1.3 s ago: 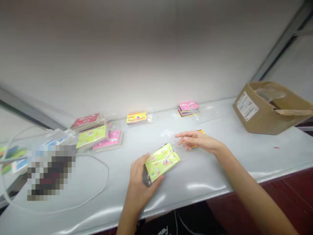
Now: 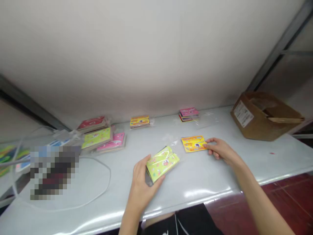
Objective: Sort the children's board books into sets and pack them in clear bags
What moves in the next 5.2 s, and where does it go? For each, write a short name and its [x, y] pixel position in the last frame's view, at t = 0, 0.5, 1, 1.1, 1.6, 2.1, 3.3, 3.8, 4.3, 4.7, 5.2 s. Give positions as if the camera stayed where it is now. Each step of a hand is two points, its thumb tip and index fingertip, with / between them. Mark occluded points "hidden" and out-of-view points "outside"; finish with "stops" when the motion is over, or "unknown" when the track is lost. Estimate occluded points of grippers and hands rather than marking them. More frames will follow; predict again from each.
yellow board book: [194, 144] [195, 145] [199, 139] [200, 135] [188, 143] [180, 151] [162, 167] stops
red and blue board book: hidden hidden [194, 148] [194, 148] [194, 148] [194, 148] [194, 148] [194, 148] [194, 143] [195, 150] [203, 150]
right hand: [203, 145]/[205, 143] [204, 144]/[207, 145] [210, 136]/[208, 136] [211, 134]/[209, 133] [199, 139]/[198, 140] [192, 145]/[190, 148] [196, 145]/[192, 145] [205, 145]/[203, 143] [205, 144]/[205, 143] [202, 147]/[205, 149] [212, 146]/[210, 149]

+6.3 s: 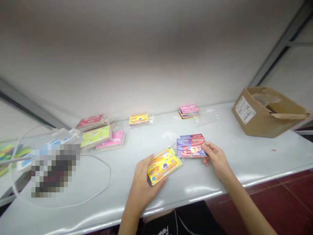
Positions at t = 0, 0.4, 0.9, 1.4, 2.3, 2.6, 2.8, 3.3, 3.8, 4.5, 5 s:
yellow board book: [163, 166] [163, 167] [163, 166] [163, 166] [157, 173] [153, 177] hidden hidden hidden hidden hidden
red and blue board book: [191, 148] [191, 151] [191, 151] [190, 153] [174, 158] [167, 164] [164, 168] stops
red and blue board book: [192, 136] [192, 136] [192, 136] [192, 136] [192, 136] [192, 136] [192, 136] [192, 136] [191, 142] [184, 145] [179, 148]
left hand: [162, 177]/[155, 156] [163, 177]/[154, 157] [162, 176]/[154, 156] [163, 177]/[155, 157] [163, 178]/[155, 157] [164, 178]/[156, 157] [164, 179]/[159, 159] [163, 178]/[163, 162] [163, 177]/[161, 161] [162, 177]/[159, 158] [163, 176]/[159, 158]
right hand: [202, 145]/[201, 148] [201, 147]/[201, 152] [199, 147]/[201, 154] [199, 149]/[206, 158] [186, 151]/[184, 151] [184, 157]/[179, 158] [181, 159]/[176, 162] [183, 156]/[178, 158] [203, 139]/[201, 137] [195, 140]/[194, 139] [189, 145]/[190, 135]

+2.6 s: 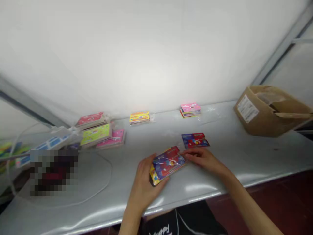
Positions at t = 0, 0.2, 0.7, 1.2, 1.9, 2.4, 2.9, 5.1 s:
red and blue board book: [196, 140] [196, 140] [196, 140] [194, 140] [186, 144] [181, 146] [182, 145] hidden
left hand: [165, 177]/[157, 156] [165, 178]/[160, 157] [165, 177]/[165, 161] [164, 176]/[163, 159] [163, 176]/[160, 156] stops
right hand: [185, 156]/[181, 156] [183, 158]/[178, 161] [185, 155]/[179, 157] [206, 138]/[203, 136] [197, 139]/[196, 138] [190, 144]/[192, 134] [190, 145]/[189, 135] unknown

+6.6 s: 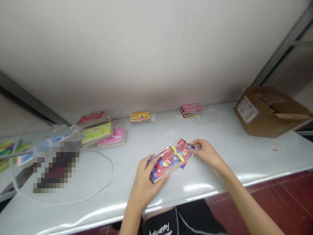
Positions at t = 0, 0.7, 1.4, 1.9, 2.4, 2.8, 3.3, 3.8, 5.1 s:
red and blue board book: [185, 151] [184, 155] [194, 139] [199, 133] [195, 132] [185, 140] [185, 138] [185, 140] [182, 145]
left hand: [164, 174]/[161, 156] [163, 173]/[158, 154] stops
right hand: [189, 149]/[190, 145] [187, 156]/[190, 149] [202, 136]/[202, 134] [211, 133]/[211, 132] [206, 134]/[208, 133] [196, 138]/[197, 139] [194, 138]/[196, 140] [194, 139]/[195, 141] [190, 142]/[192, 147]

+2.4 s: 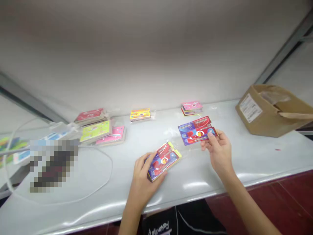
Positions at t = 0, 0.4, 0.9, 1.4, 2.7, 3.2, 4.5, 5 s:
red and blue board book: [197, 131] [186, 139] [187, 137] [186, 139] [183, 144] [185, 142] [182, 144] [182, 144]
right hand: [209, 133]/[210, 132] [198, 137]/[198, 138] [196, 137]/[198, 139] [196, 139]/[196, 140] [192, 141]/[193, 147] [194, 141]/[194, 143] [192, 143]/[194, 147] [191, 143]/[188, 141]

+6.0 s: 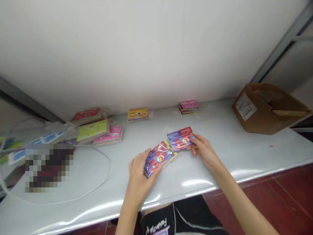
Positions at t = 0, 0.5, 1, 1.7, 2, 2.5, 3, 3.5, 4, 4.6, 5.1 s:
red and blue board book: [181, 139] [182, 142] [180, 142] [180, 144] [178, 146] [179, 146] [178, 145] [169, 152] [162, 161] stops
left hand: [158, 167]/[151, 150] [158, 168]/[151, 150] [158, 168]/[151, 151] [157, 167]/[150, 151] [161, 171]/[152, 151] [160, 170]/[153, 151] [160, 169]/[151, 151] [160, 170]/[151, 151] [163, 171]/[156, 151] stops
right hand: [190, 139]/[188, 137] [192, 139]/[189, 137] [190, 139]/[186, 136] [190, 142]/[187, 141] [187, 142]/[185, 146] [186, 139]/[192, 149] [184, 138]/[191, 145] [174, 143]/[183, 155] [177, 154]/[174, 162] [176, 158]/[172, 168] [177, 153]/[174, 165]

